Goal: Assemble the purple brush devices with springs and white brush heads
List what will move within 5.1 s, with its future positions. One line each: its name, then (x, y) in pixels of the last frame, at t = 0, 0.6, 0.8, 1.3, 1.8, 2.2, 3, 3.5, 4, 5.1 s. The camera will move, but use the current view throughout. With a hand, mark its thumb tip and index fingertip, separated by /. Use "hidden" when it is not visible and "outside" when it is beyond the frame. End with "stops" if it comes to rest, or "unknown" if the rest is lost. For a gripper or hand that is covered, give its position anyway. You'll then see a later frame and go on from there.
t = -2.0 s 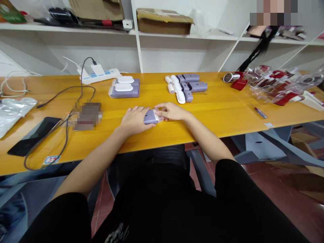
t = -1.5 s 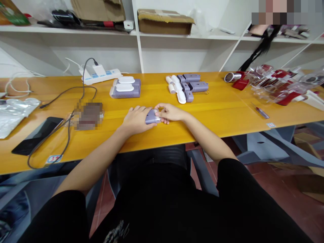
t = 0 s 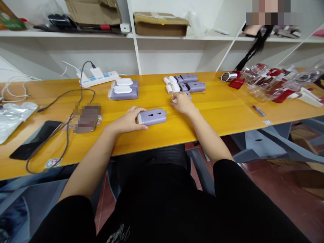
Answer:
purple brush body: (152, 117) (151, 118) (151, 118) (151, 119) (151, 119) (151, 120) (151, 119) (145, 115) (145, 109) (143, 107)
white oval brush head: (176, 95) (168, 104) (161, 103) (155, 113) (155, 114) (153, 114) (152, 114) (146, 109) (146, 103) (145, 102)
purple end cap: (186, 92) (186, 92) (186, 92) (186, 92) (186, 92) (186, 92) (186, 92) (186, 92) (186, 92) (153, 116)
left hand: (148, 128)/(147, 112) (146, 128)/(147, 112) (147, 128)/(146, 111) (147, 128)/(146, 112) (147, 128)/(146, 111) (148, 128)/(146, 111) (147, 127)/(146, 112) (141, 122)/(140, 107) (142, 115)/(137, 101) (153, 124)/(152, 113)
right hand: (173, 104)/(172, 100) (168, 108)/(166, 102) (161, 107)/(160, 105) (154, 116)/(152, 112) (153, 117)/(151, 112) (152, 118)/(149, 113) unknown

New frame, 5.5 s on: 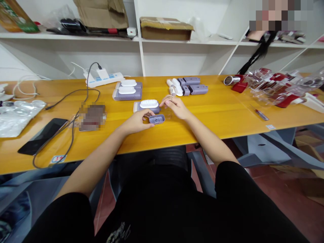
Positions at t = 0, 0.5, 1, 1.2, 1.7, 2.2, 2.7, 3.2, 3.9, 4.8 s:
purple end cap: (156, 119) (155, 118) (153, 118) (152, 118) stops
thin metal spring rod: (168, 101) (165, 105) (165, 108) (164, 108) (165, 109) (164, 109) (164, 110) (164, 110) (165, 110) (164, 113)
left hand: (155, 125)/(154, 117) (153, 126)/(156, 114) (154, 126)/(156, 114) (154, 126)/(156, 113) (154, 125)/(156, 112) (151, 120)/(156, 113) (151, 121)/(155, 113) (151, 119)/(155, 113) (152, 119)/(155, 112) (150, 121)/(155, 114)
right hand: (164, 102)/(161, 108) (158, 114)/(159, 109) (158, 116)/(158, 112) (158, 116)/(159, 112) (157, 115)/(160, 112) (157, 116)/(159, 113) (155, 116)/(159, 114) (155, 116)/(160, 113) (155, 115)/(161, 114) (153, 118)/(158, 116)

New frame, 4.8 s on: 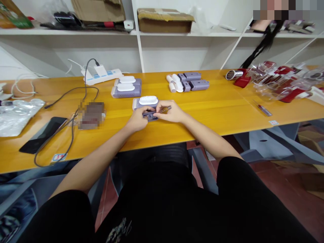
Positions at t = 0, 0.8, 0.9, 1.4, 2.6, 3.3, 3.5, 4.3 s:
thin metal spring rod: (164, 109) (162, 114) (162, 114) (163, 116) (162, 117) (162, 118) (162, 117) (156, 109)
left hand: (150, 118)/(155, 112) (150, 117)/(157, 111) (150, 117)/(157, 111) (151, 117)/(157, 111) (151, 118)/(157, 112) (152, 117)/(156, 112) (151, 117)/(156, 111) (156, 124)/(155, 115)
right hand: (153, 115)/(158, 113) (153, 118)/(155, 115) (153, 117)/(155, 115) (153, 117)/(153, 116) (152, 117)/(153, 118) (151, 120)/(153, 118) (151, 120)/(153, 117) (152, 122)/(153, 111)

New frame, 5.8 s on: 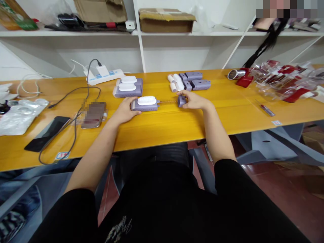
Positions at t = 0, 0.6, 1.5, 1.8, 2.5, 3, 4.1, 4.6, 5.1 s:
purple brush body: (145, 105) (146, 106) (150, 108) (151, 108) (151, 107) (151, 106) (151, 109) stops
white oval brush head: (147, 101) (148, 101) (151, 103) (151, 102) (151, 103) (150, 101) (151, 104) stops
purple end cap: (181, 101) (171, 104) (168, 106) (167, 106) (167, 105) (167, 103) (165, 106) stops
left hand: (140, 112)/(138, 98) (142, 113)/(140, 99) (149, 118)/(145, 98) (151, 115)/(147, 101) (151, 114)/(147, 101) (151, 113)/(147, 99) (151, 116)/(148, 103) stops
right hand: (182, 108)/(176, 96) (174, 111)/(166, 98) (169, 113)/(162, 102) (168, 113)/(161, 102) (166, 113)/(162, 103) (165, 109)/(161, 100) (165, 115)/(160, 102) (163, 117)/(158, 103) (160, 118)/(157, 103)

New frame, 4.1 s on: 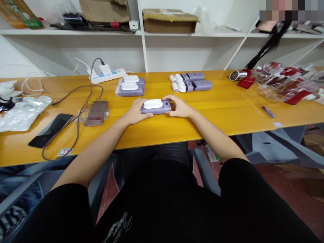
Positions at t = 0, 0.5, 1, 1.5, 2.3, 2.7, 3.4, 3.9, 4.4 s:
purple brush body: (152, 109) (153, 109) (154, 110) (154, 110) (153, 106) (153, 109) (161, 93) (157, 86) (156, 82)
white oval brush head: (153, 103) (154, 105) (154, 104) (155, 105) (152, 101) (153, 105) (162, 89) (158, 82) (157, 78)
purple end cap: (167, 106) (168, 108) (168, 107) (167, 108) (167, 106) (166, 108) (172, 93) (168, 85) (167, 81)
left hand: (153, 115)/(150, 102) (153, 116)/(150, 103) (153, 116)/(150, 103) (154, 117)/(150, 103) (153, 113)/(148, 103) (153, 116)/(150, 103) (146, 110)/(140, 96) (147, 112)/(143, 100) (147, 112)/(145, 103)
right hand: (167, 114)/(162, 101) (164, 116)/(160, 103) (162, 117)/(159, 103) (161, 118)/(158, 103) (160, 117)/(156, 98) (160, 117)/(157, 99) (160, 107)/(158, 97) (152, 99)/(155, 89) (148, 94)/(154, 82)

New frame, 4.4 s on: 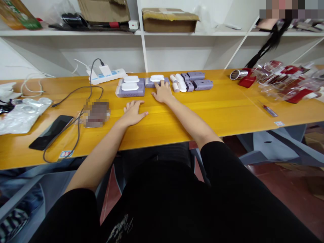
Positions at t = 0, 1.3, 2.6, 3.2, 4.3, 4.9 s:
purple brush body: (203, 85) (208, 95) (160, 115) (157, 118) stops
small white roller: (175, 87) (175, 87) (172, 89) (154, 103) (144, 108) (145, 110)
clear plastic roller cover: hidden hidden (172, 89) (155, 103) (152, 99) (152, 102)
left hand: (148, 113)/(145, 103) (147, 113)/(146, 106) (151, 110)/(153, 105) (149, 107)/(152, 101) (149, 108)/(144, 98) (145, 111)/(146, 109)
right hand: (148, 94)/(154, 83) (206, 100)/(208, 90) (168, 94)/(168, 94) (157, 109)/(151, 94) (154, 104)/(152, 100) (153, 116)/(154, 109)

